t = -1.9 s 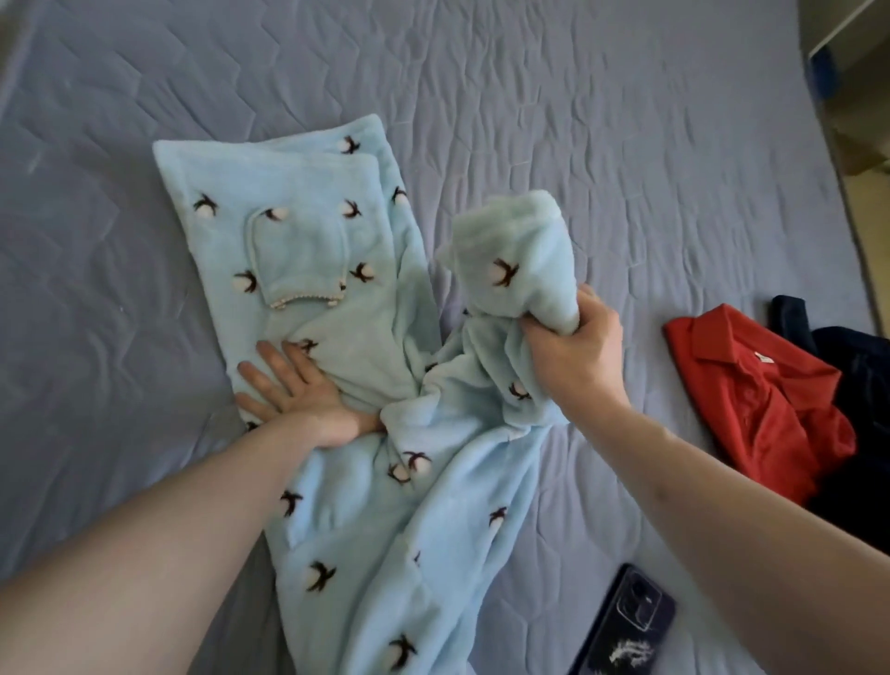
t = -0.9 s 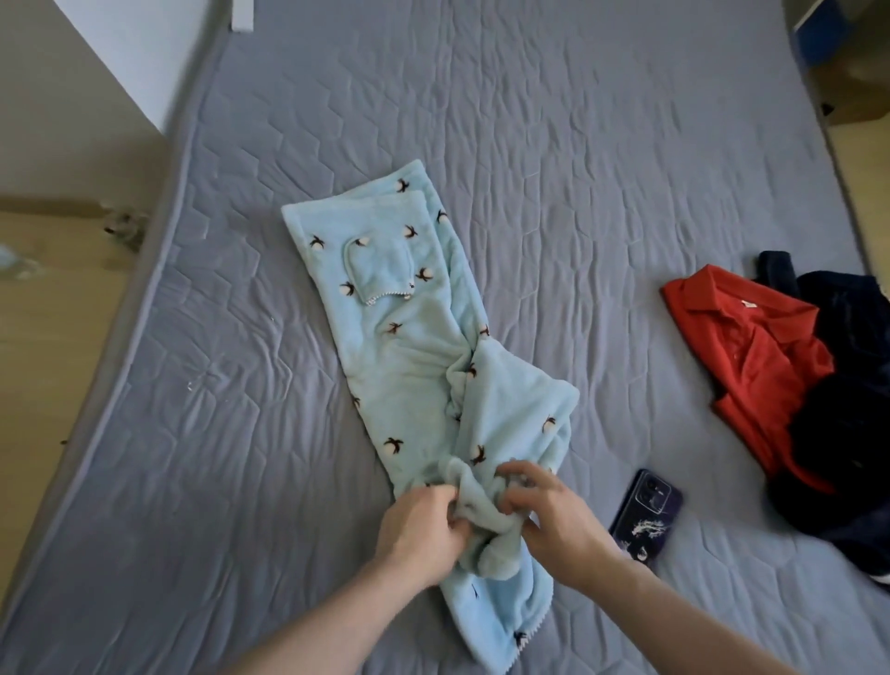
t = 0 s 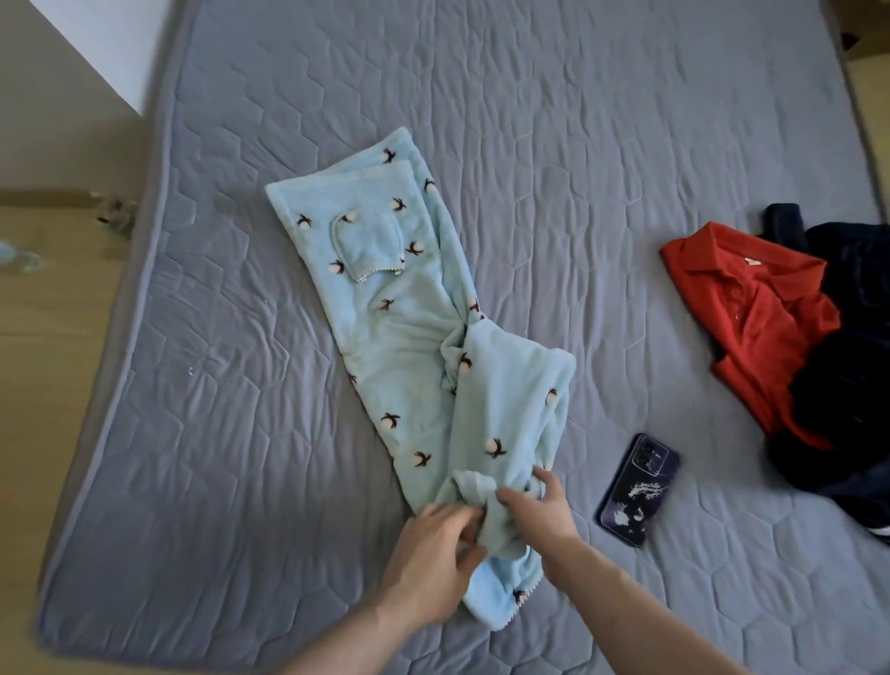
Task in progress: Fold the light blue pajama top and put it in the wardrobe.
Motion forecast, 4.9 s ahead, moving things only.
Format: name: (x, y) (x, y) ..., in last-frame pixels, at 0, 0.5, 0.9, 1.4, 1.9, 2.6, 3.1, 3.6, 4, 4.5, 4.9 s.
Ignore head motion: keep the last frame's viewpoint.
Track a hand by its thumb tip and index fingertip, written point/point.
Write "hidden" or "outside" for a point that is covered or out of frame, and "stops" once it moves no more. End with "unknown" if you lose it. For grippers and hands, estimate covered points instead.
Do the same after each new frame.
light blue pajama top: (434, 369) (433, 370) (432, 373) (435, 369) (427, 420) (412, 416) (399, 341) (416, 345) (431, 410) (465, 462) (466, 452)
left hand: (484, 543)/(486, 520) (472, 549)/(436, 546) (472, 576)/(434, 557) (489, 554)/(471, 536) (455, 657)/(432, 633) (389, 499)/(378, 497) (308, 275)/(314, 299) (396, 415)/(359, 416) (454, 507)/(441, 489) (405, 423)/(360, 362) (389, 375)/(399, 382)
right hand: (496, 491)/(523, 469) (526, 544)/(511, 476) (508, 536)/(502, 491) (483, 527)/(499, 516) (470, 632)/(494, 612) (454, 502)/(502, 486) (450, 246)/(462, 252) (459, 393)/(505, 391) (499, 455)/(506, 442) (516, 490)/(574, 472) (536, 495)/(557, 493)

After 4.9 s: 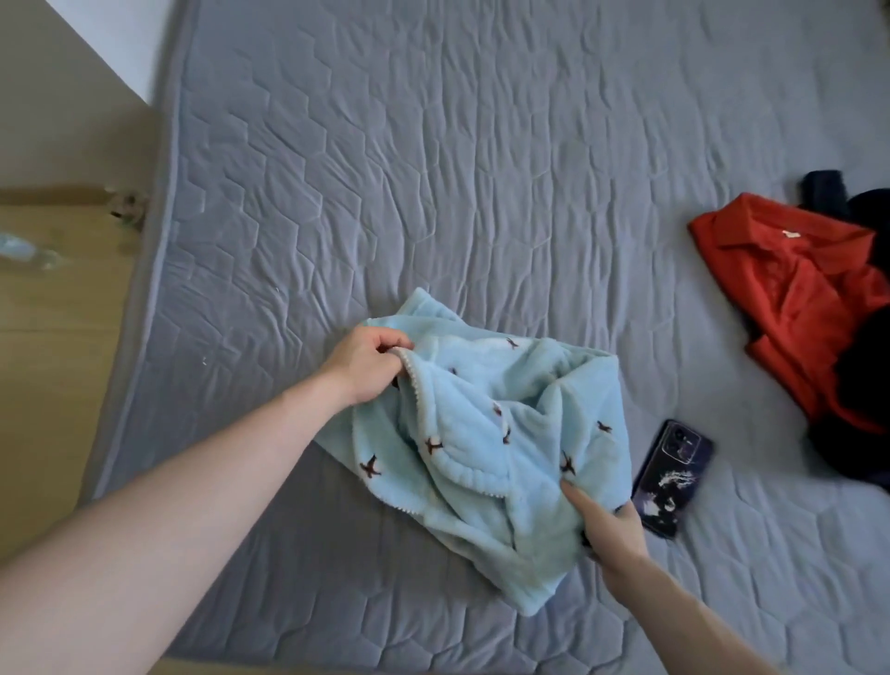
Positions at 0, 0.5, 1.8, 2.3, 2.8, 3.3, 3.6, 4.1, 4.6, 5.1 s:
light blue pajama top: (487, 438) (490, 438) (459, 424) (410, 393) (375, 382) (380, 392) (384, 384) (362, 414) outside hidden
left hand: (405, 359)/(415, 366) (404, 427)/(425, 431) (413, 364)/(383, 344) (415, 451)/(380, 384) (318, 379)/(318, 374) (320, 384)/(325, 396) (339, 386)/(352, 393) (302, 422)/(323, 428) outside unknown
right hand: (561, 484)/(583, 481) (566, 482)/(581, 483) (511, 408)/(542, 396) (412, 370)/(406, 325) (390, 335)/(415, 292) (416, 337)/(473, 340) (428, 319)/(471, 348) (433, 363)/(430, 381) (389, 585)/(477, 541) unknown

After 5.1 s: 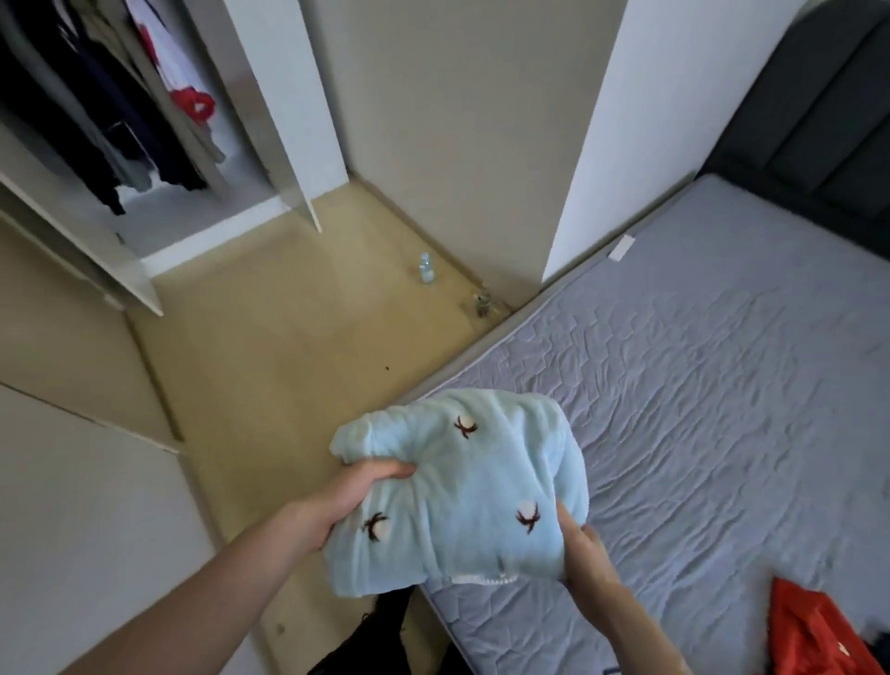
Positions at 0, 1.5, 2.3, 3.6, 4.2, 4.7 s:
light blue pajama top: (462, 490) outside outside outside outside outside
left hand: (419, 472)/(414, 468) outside outside outside outside outside
right hand: (537, 492)/(529, 508) outside outside outside outside outside

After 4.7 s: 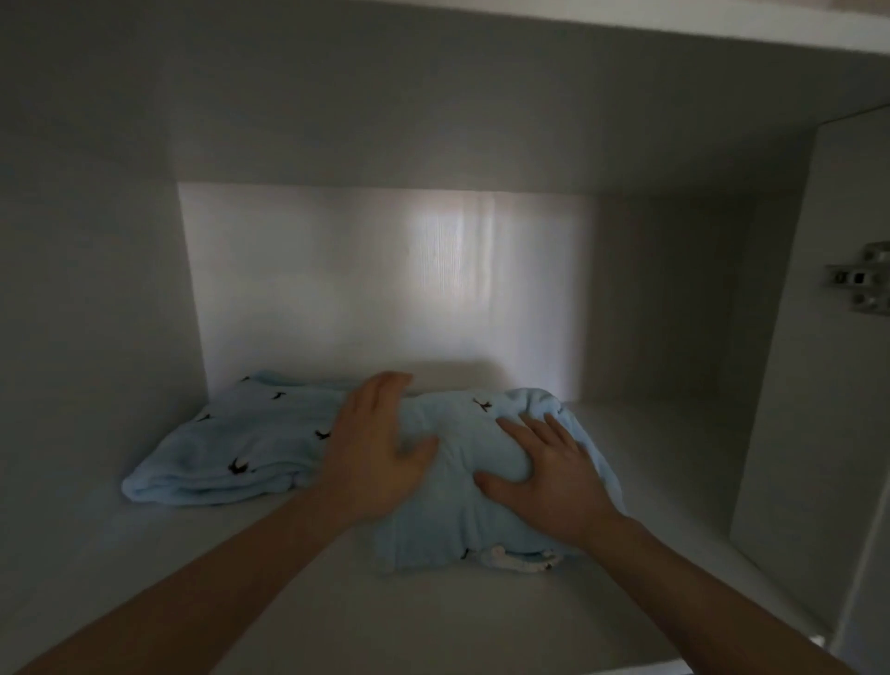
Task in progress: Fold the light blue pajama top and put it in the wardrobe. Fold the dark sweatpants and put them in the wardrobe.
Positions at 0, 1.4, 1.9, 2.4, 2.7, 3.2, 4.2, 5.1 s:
light blue pajama top: (480, 480) (502, 415) (487, 407) (488, 400) (484, 400) (484, 400) hidden hidden
left hand: (439, 434)/(408, 376) (383, 460)/(367, 431) (381, 458)/(366, 428) (380, 457)/(365, 429) (379, 459)/(362, 436) (431, 513)/(432, 454) unknown
right hand: (479, 475)/(498, 416) (497, 407)/(520, 377) (480, 398)/(499, 372) (476, 429)/(489, 381) (463, 465)/(472, 411) (502, 592)/(514, 543) unknown

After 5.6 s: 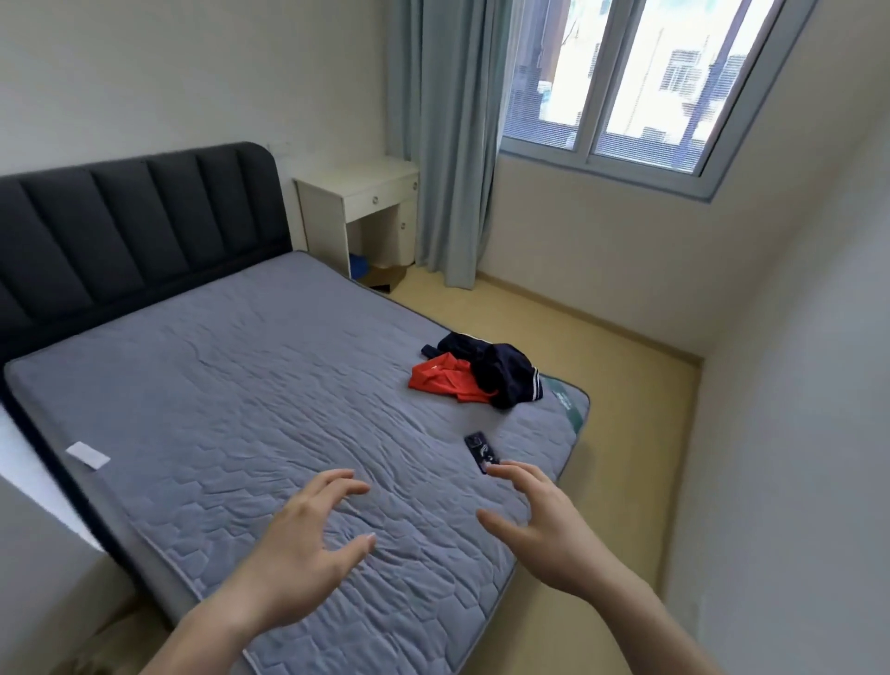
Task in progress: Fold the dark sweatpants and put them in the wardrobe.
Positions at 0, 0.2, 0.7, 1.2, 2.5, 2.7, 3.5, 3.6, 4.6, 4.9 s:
dark sweatpants with white stripes: (506, 374) (506, 374) (506, 374) (506, 374) (525, 391) (517, 385) (426, 393) (425, 390) (435, 412) (450, 427)
left hand: (376, 537)/(372, 494) (379, 470)/(372, 441) (433, 366)/(423, 353) (464, 368)/(456, 362) (492, 371)/(486, 365) (518, 376)/(502, 361) (378, 341)/(393, 347) (382, 330)/(394, 332) (492, 451)/(458, 434) (456, 421)/(447, 412)
right hand: (478, 508)/(482, 466) (477, 444)/(476, 418) (510, 358)/(508, 345) (517, 354)/(510, 344) (521, 342)/(521, 333) (507, 326)/(510, 319) (469, 334)/(464, 329) (465, 330)/(456, 320) (414, 347)/(416, 370) (432, 360)/(445, 360)

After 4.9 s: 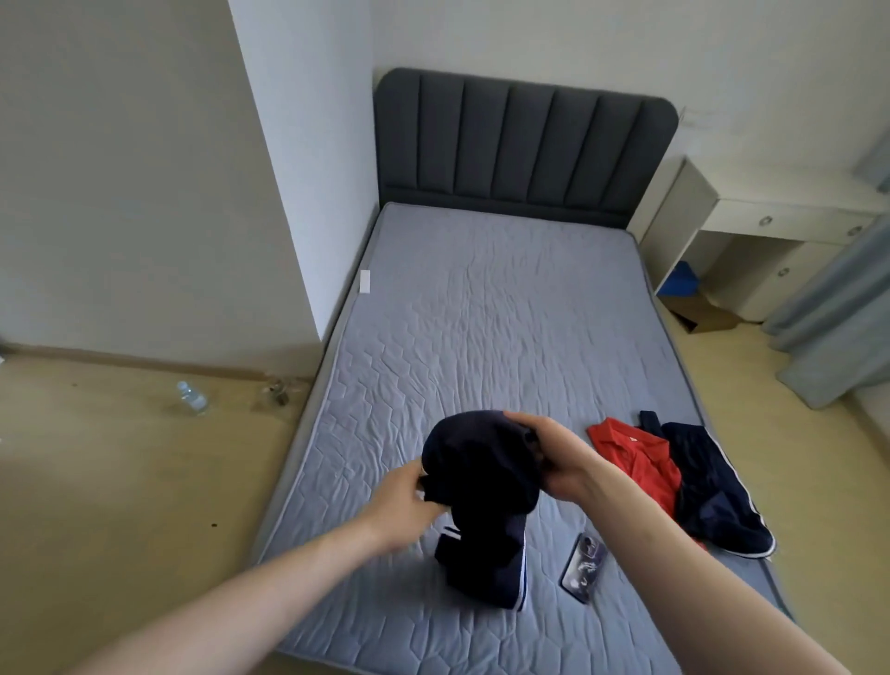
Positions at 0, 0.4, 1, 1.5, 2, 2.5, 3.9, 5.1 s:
dark sweatpants with white stripes: (483, 501) (464, 515) (497, 473) (521, 495) (496, 501) (519, 347) (475, 515) (505, 519)
left hand: (453, 501)/(454, 482) (469, 404)/(472, 417) (500, 363)/(496, 364) (505, 472)/(499, 452) (455, 424)/(466, 421) (472, 191)/(471, 188) (413, 601)/(439, 588) (541, 629)/(550, 634)
right hand: (498, 416)/(508, 431) (492, 476)/(512, 443) (518, 439)/(532, 426) (577, 436)/(569, 432) (617, 478)/(598, 468) (658, 236)/(642, 228) (528, 614)/(528, 605) (593, 616)/(574, 607)

